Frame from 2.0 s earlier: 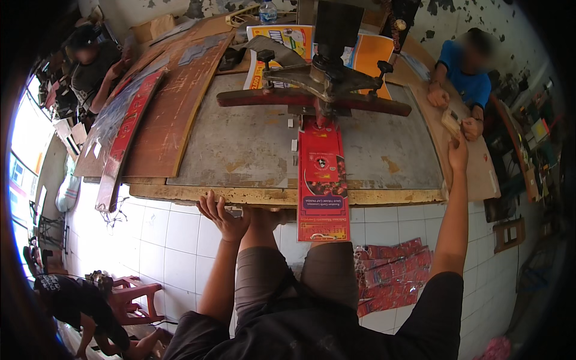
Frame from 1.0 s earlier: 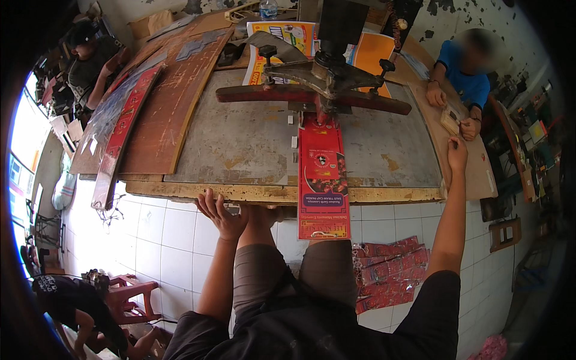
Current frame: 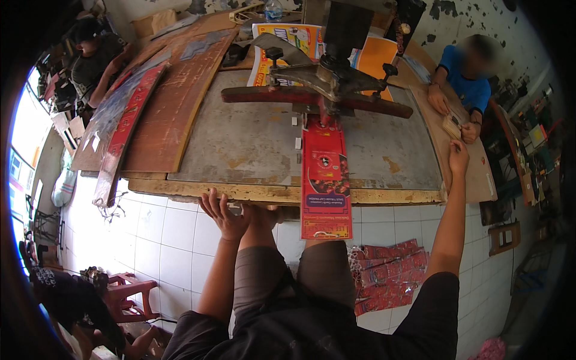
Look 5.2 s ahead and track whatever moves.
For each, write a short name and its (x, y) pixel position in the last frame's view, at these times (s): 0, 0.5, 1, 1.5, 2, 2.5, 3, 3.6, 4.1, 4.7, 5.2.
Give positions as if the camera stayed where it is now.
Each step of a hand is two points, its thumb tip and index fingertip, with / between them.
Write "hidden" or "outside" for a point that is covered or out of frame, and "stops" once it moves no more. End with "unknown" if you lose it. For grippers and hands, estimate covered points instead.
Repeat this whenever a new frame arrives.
long red printed packaging strip: (324, 161) (324, 161) (324, 161) (324, 161) (322, 149) (325, 143) (328, 136) (327, 129) (324, 126) (324, 127) (324, 132)
left hand: (241, 201)/(222, 192) (242, 201)/(228, 190) (246, 202)/(232, 190) (229, 205)/(221, 191) (280, 110)/(280, 100) (300, 80)/(297, 75) (300, 77)/(298, 71) (302, 78)/(299, 70) (301, 78)/(298, 69) (297, 84)/(295, 74) (274, 140)/(272, 120)
right hand: (452, 143)/(452, 141) (452, 144)/(452, 142) (430, 173)/(431, 162) (324, 237)/(337, 210) (326, 239)/(336, 211) (327, 245)/(335, 216) (339, 231)/(344, 207) (338, 210)/(343, 187) (335, 199)/(338, 177) (330, 189)/(338, 162) (330, 185)/(340, 161)

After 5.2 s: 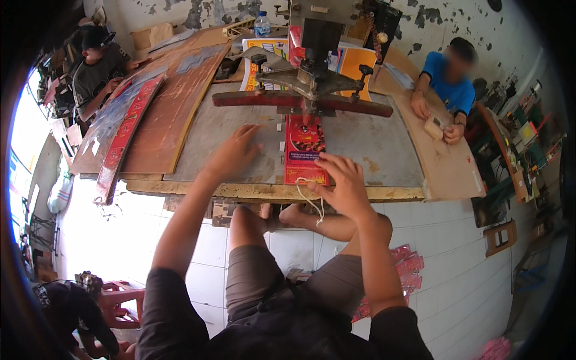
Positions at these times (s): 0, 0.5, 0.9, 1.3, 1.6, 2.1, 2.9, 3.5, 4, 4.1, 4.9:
left hand: (258, 146)/(257, 128) (288, 188)/(288, 165) (288, 187)/(287, 166) (290, 187)/(288, 166) (290, 187)/(289, 166) (291, 187)/(290, 166) (292, 187)/(290, 166) (293, 187)/(289, 167) (290, 187)/(289, 166) stops

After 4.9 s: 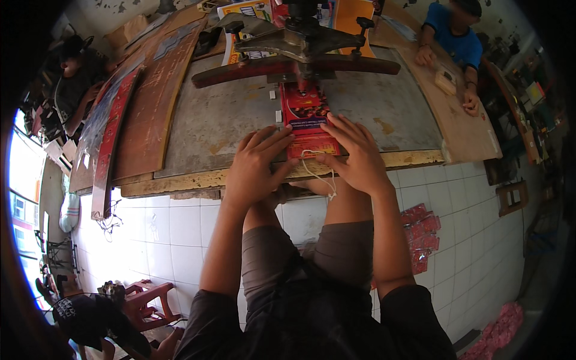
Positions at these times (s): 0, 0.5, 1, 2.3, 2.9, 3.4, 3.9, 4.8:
long red printed packaging strip: (305, 105) (299, 105) (290, 106) (314, 97) (292, 96) (288, 78) (283, 77) (284, 109)
small wooden block: (445, 82) (445, 82) (445, 82) (440, 87) (317, 142) (301, 103) stops
left hand: (293, 162)/(291, 136) (295, 161)/(292, 136) (298, 163)/(295, 138) (330, 180)/(334, 149) (324, 178)/(323, 156) (334, 178)/(335, 147) (331, 179)/(336, 150) (333, 179)/(330, 147)
right hand: (317, 159)/(326, 125) (318, 158)/(327, 124) (321, 156)/(328, 124) (439, 96)/(440, 85) (337, 175)/(326, 145) (310, 122)/(301, 102) (315, 123)/(308, 105) (312, 126)/(312, 102)

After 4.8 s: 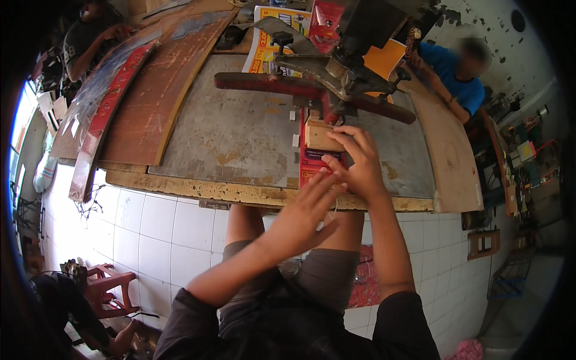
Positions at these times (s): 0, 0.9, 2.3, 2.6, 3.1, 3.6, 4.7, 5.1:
small wooden block: (324, 134) (326, 136) (444, 144) (449, 134) stops
left hand: (337, 214)/(342, 184) (286, 136)/(301, 121) (206, 194)/(182, 179) (201, 193)/(182, 181) (203, 189)/(182, 179) stops
right hand: (326, 158)/(332, 135) (321, 163)/(332, 135) (443, 156)/(447, 151) (448, 154)/(455, 145) (442, 148)/(443, 144) stops

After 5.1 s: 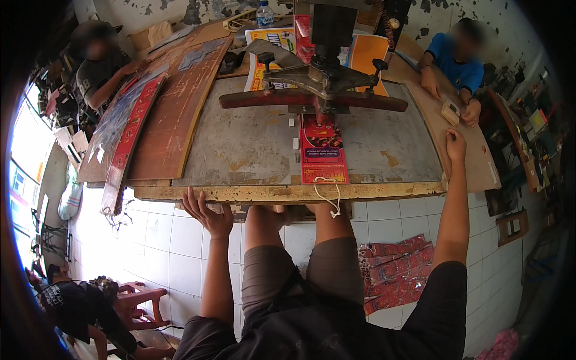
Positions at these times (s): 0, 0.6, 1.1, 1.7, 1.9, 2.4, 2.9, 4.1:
long red printed packaging strip: (322, 137) (322, 137) (322, 137) (322, 137) (322, 132) (322, 124) (333, 120) (485, 290)
left hand: (222, 198)/(201, 191) (222, 198)/(201, 191) (222, 200)/(202, 191) (223, 199)/(205, 188) (225, 199)/(209, 186) (223, 201)/(207, 184) (218, 205)/(204, 185) (131, 212)/(115, 201)
right hand: (448, 132)/(448, 130) (449, 132)/(449, 130) (448, 133)/(448, 131) (341, 184)/(342, 162) (325, 185)/(328, 162) (325, 182)/(331, 158) (343, 194)/(351, 167) (514, 290)/(518, 294)

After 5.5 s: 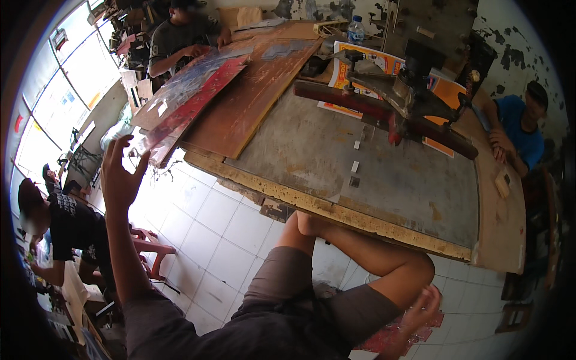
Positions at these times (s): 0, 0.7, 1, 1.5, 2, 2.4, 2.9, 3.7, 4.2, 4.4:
long red printed packaging strip: (189, 104) (258, 193) (380, 249) (375, 229) (366, 230) (365, 229) (362, 235) (365, 239) stops
left hand: (143, 153)/(131, 137) (252, 290)/(251, 279) (284, 263)/(284, 262) (350, 221)/(359, 201) stops
right hand: (426, 292)/(430, 286) (289, 268)/(290, 233) (406, 353)/(417, 317) (356, 318)/(383, 286) (353, 316)/(380, 285) (394, 243)/(405, 224) (382, 214)/(395, 193) stops

